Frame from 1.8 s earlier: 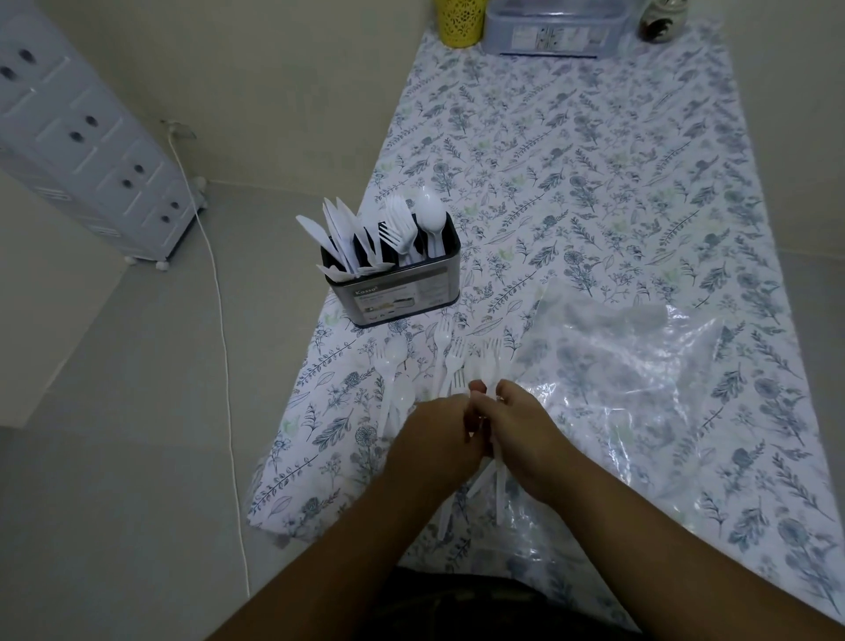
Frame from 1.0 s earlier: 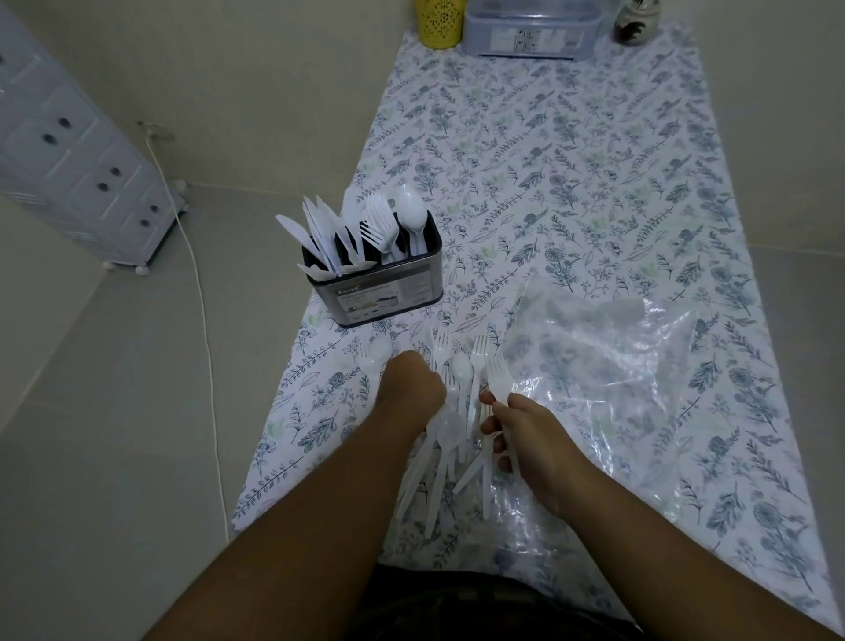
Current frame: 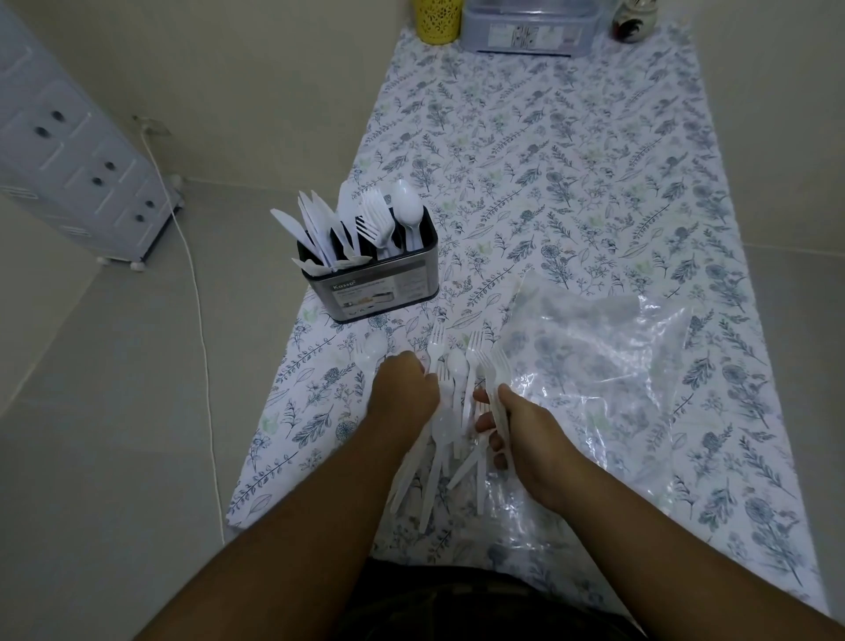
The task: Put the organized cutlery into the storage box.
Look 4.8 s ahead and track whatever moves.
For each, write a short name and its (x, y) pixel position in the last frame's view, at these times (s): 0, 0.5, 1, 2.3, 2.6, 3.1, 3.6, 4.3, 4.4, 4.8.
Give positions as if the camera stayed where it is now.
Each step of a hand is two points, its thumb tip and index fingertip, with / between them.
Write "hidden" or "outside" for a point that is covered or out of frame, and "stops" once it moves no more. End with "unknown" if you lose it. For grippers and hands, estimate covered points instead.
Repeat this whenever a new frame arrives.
bunch of white plastic forks: (499, 403) (502, 400) (480, 412) (462, 424) (468, 421) (500, 418) (521, 392) (531, 404) (539, 405) (548, 403)
left hand: (427, 371)/(421, 374) (450, 372)/(452, 374) (463, 407)/(465, 414) (390, 401)/(395, 397) (456, 416)/(453, 436) (450, 373)/(432, 381) (467, 326)/(459, 337) (498, 367)/(490, 379) (488, 376)/(473, 381) (479, 358)/(471, 368)
right hand: (499, 390)/(470, 399) (494, 392)/(472, 395) (468, 400)/(458, 426) (442, 417)/(433, 412) (455, 412)/(454, 427) (494, 421)/(476, 418) (504, 386)/(501, 401) (525, 408)/(511, 408) (530, 413)/(516, 407) (533, 410)/(526, 402)

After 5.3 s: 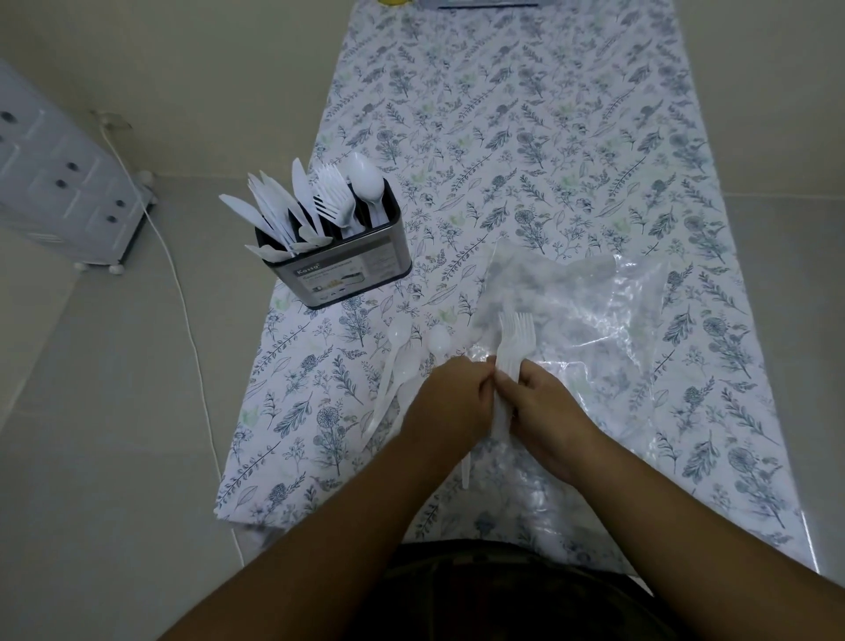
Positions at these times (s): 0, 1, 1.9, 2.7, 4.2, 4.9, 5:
bunch of white plastic forks: (510, 367) (506, 394) (501, 397) (509, 393) (512, 408) (491, 390) (488, 390)
left hand: (490, 370)/(494, 380) (490, 395)/(491, 403) (485, 400)/(483, 388) (499, 398)/(499, 393) (466, 412)/(461, 413) (495, 385)/(491, 393) (495, 385)/(489, 396)
right hand: (497, 370)/(482, 367) (494, 395)/(486, 393) (488, 399)/(482, 399) (494, 398)/(487, 402) (500, 419)/(496, 418) (493, 400)/(481, 414) (497, 398)/(472, 405)

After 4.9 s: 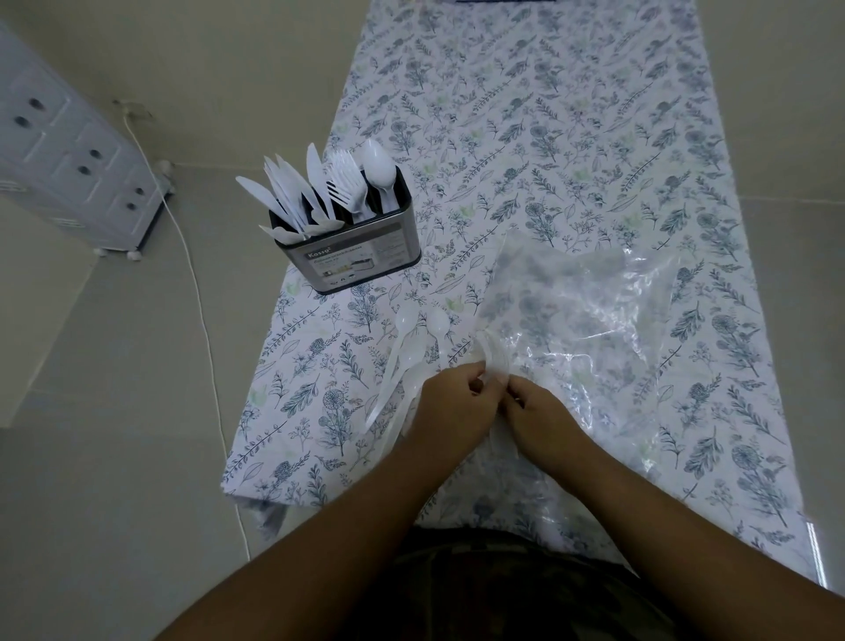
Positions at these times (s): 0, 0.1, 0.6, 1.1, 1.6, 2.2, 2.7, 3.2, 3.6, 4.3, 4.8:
bunch of white plastic forks: (495, 381) (493, 380) (489, 374) (371, 159) (343, 145) (354, 191) stops
bunch of white plastic spoons: (409, 366) (409, 366) (409, 366) (409, 366) (409, 366) (409, 366) (409, 366) (408, 376) (409, 385) (459, 397) (475, 391)
left hand: (498, 372)/(495, 380) (499, 371)/(492, 383) (484, 374)/(483, 353) (356, 168)/(349, 137) (329, 146)/(317, 127) (330, 208)/(331, 192) (417, 409)/(400, 403) (410, 405)/(403, 405) (417, 404)/(400, 407) (419, 379)/(402, 370) (419, 380)/(414, 370)
right hand: (496, 387)/(484, 400) (500, 385)/(475, 390) (489, 385)/(475, 385) (363, 171)/(351, 155) (335, 146)/(326, 139) (407, 227)/(402, 226) (454, 383)/(451, 367) (443, 384)/(442, 368) (436, 399)/(434, 390) (458, 369)/(444, 378) (468, 369)/(456, 373)

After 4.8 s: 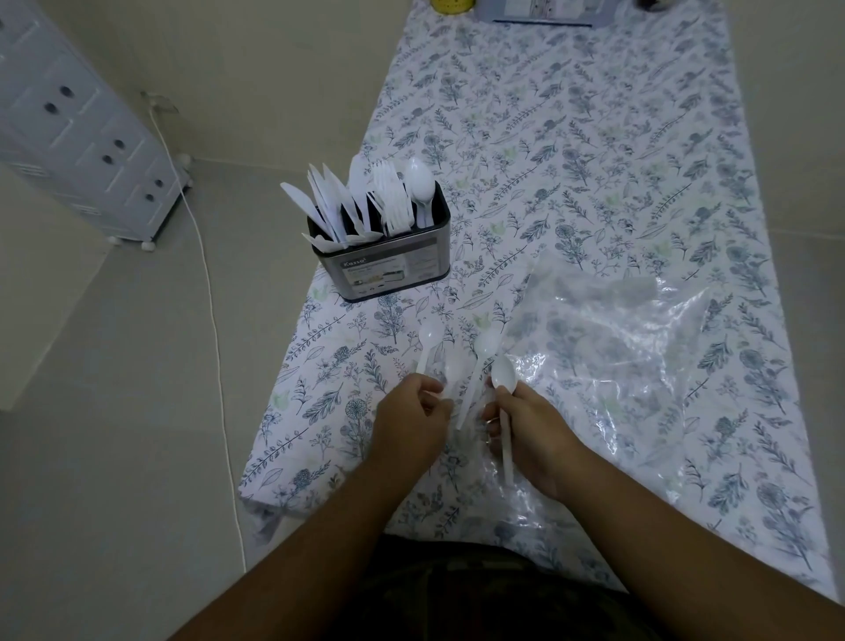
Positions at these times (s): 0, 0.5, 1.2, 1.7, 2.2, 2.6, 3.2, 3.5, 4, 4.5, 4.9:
bunch of white plastic spoons: (506, 412) (509, 416) (519, 403) (537, 418) (534, 410) (535, 406) (521, 400) (511, 396) (493, 377) (434, 133) (425, 179)
left hand: (447, 397)/(442, 386) (465, 389)/(471, 390) (500, 412)/(509, 379) (493, 393)/(489, 389) (509, 414)/(524, 385) (511, 421)/(524, 385) (520, 390)/(523, 388) (507, 397)/(507, 384) (494, 366)/(497, 363) (437, 124)/(427, 106) (426, 182)/(409, 182)
right hand: (497, 388)/(482, 391) (493, 389)/(478, 391) (506, 369)/(493, 380) (516, 407)/(511, 400) (531, 392)/(517, 386) (541, 379)/(523, 377) (524, 385)/(500, 361) (519, 389)/(499, 358) (500, 375)/(493, 350) (441, 134)/(435, 108) (431, 189)/(424, 185)

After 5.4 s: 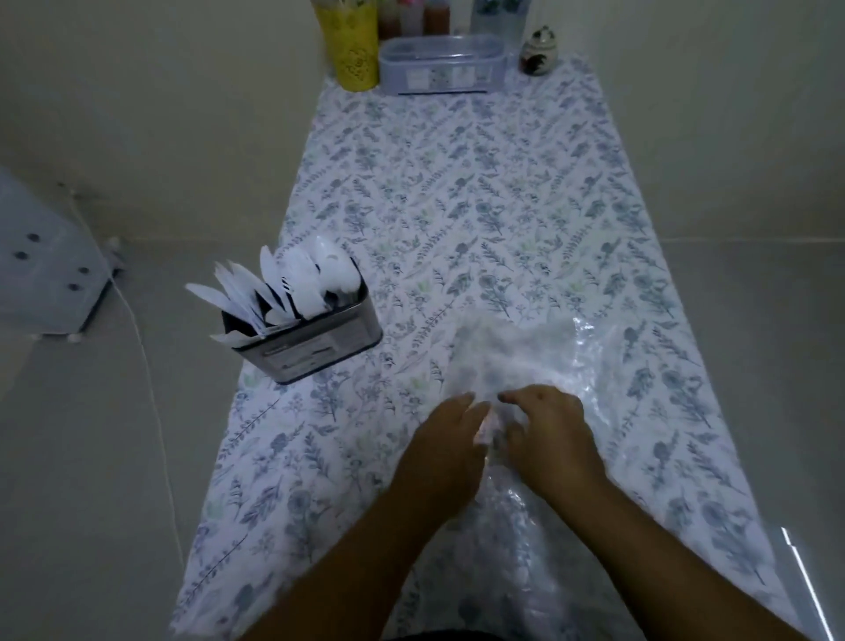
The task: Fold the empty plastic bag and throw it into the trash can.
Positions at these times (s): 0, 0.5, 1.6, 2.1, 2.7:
clear plastic bag: (531, 449) (540, 476) (546, 474) (509, 524) (602, 504)
left hand: (485, 438)/(479, 404) (516, 415)/(501, 354) (424, 398)/(459, 452) (447, 473)/(435, 429) (564, 514)/(588, 465)
right hand: (509, 420)/(502, 393) (549, 441)/(572, 373) (647, 443)/(622, 461) (585, 506)/(595, 469) (655, 545)/(650, 508)

